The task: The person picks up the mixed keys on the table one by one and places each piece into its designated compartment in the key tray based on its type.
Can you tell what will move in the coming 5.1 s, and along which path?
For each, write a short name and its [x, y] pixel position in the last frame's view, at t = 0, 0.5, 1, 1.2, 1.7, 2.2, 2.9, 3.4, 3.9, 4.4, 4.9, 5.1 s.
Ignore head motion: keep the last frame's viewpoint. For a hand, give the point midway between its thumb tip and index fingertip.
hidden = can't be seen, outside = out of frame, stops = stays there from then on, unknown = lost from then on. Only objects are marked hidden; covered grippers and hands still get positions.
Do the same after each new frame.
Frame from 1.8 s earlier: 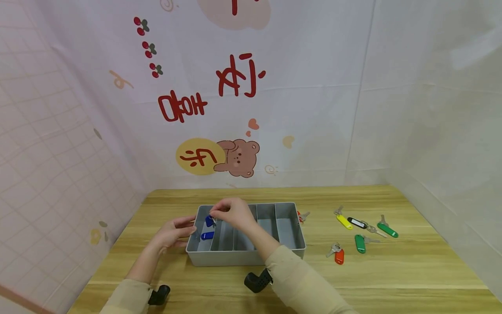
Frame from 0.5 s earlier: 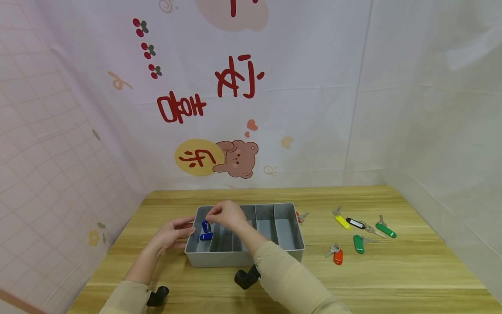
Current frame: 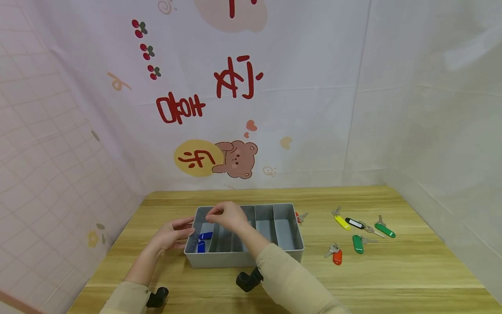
right hand: [206, 220] [208, 219] [215, 219] [218, 219] [230, 219] [246, 221] [276, 222] [302, 220] [320, 228] [330, 232] [333, 236] [335, 238]

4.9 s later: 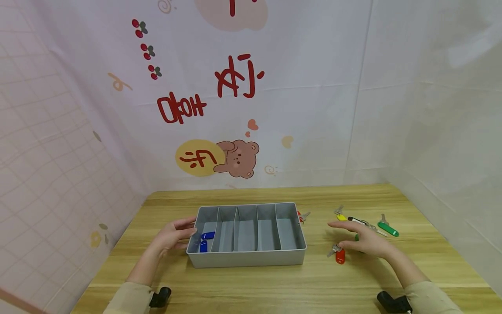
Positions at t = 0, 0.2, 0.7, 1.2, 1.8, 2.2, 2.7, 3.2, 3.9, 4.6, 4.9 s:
key with red tag: [339, 254] [339, 254] [339, 254] [339, 254] [338, 255] [339, 254] [339, 254] [341, 248] [342, 241] [336, 229] [330, 225]
right hand: [336, 236] [337, 238] [338, 243] [338, 245] [338, 248] [339, 248] [341, 246] [343, 237] [345, 230] [337, 218] [331, 214]

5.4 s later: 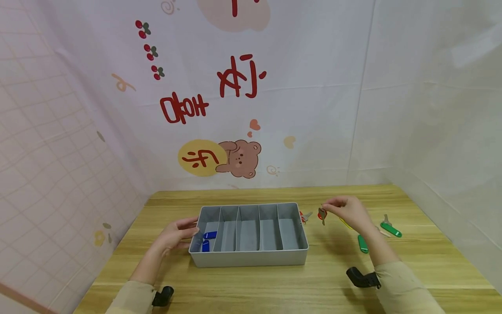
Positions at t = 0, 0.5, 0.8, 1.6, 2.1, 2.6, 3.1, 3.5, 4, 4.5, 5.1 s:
key with red tag: [322, 215] [313, 210] [307, 208] [285, 207] [270, 209] [260, 212] [250, 214] [242, 215] [234, 214] stops
right hand: [324, 207] [315, 202] [309, 200] [286, 200] [270, 203] [258, 204] [247, 205] [238, 206] [230, 205] stops

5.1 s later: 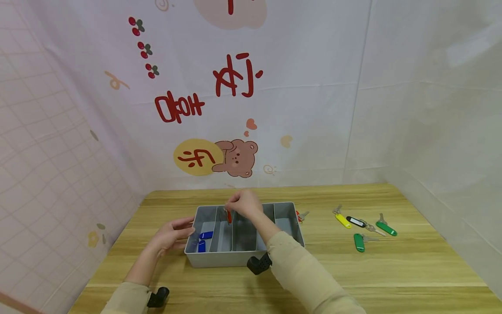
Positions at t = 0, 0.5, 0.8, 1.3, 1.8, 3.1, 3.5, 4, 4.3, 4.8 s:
right hand: [226, 209] [226, 208] [226, 206] [229, 206] [233, 208] [262, 208] [274, 206] [290, 202] [296, 201] [300, 204]

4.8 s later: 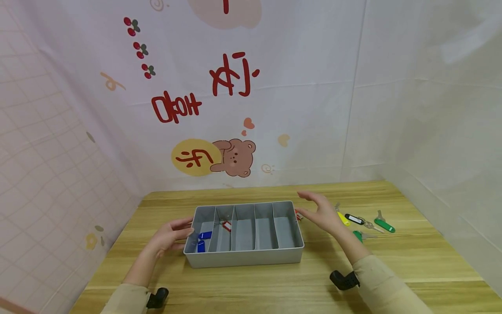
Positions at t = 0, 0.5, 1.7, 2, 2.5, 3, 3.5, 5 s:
key with red tag: [299, 215] [299, 215] [299, 215] [299, 215] [298, 214] [298, 214] [299, 215] [310, 211]
right hand: [299, 202] [301, 208] [299, 217] [300, 218] [300, 219] [300, 219] [302, 218] [313, 205]

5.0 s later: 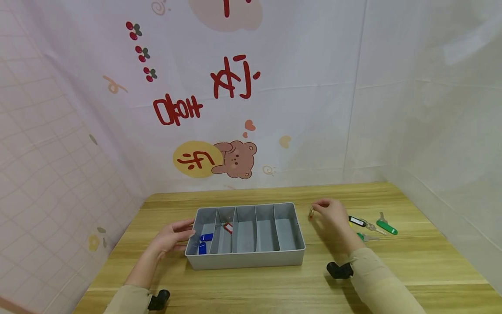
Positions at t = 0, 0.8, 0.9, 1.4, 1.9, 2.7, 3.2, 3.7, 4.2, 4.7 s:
key with red tag: [311, 213] [315, 208] [315, 207] [312, 202] [307, 202] [289, 201] [277, 204] [269, 208] [258, 212] [242, 219]
right hand: [315, 207] [318, 200] [318, 199] [316, 194] [310, 192] [290, 191] [277, 195] [269, 198] [257, 203] [240, 210]

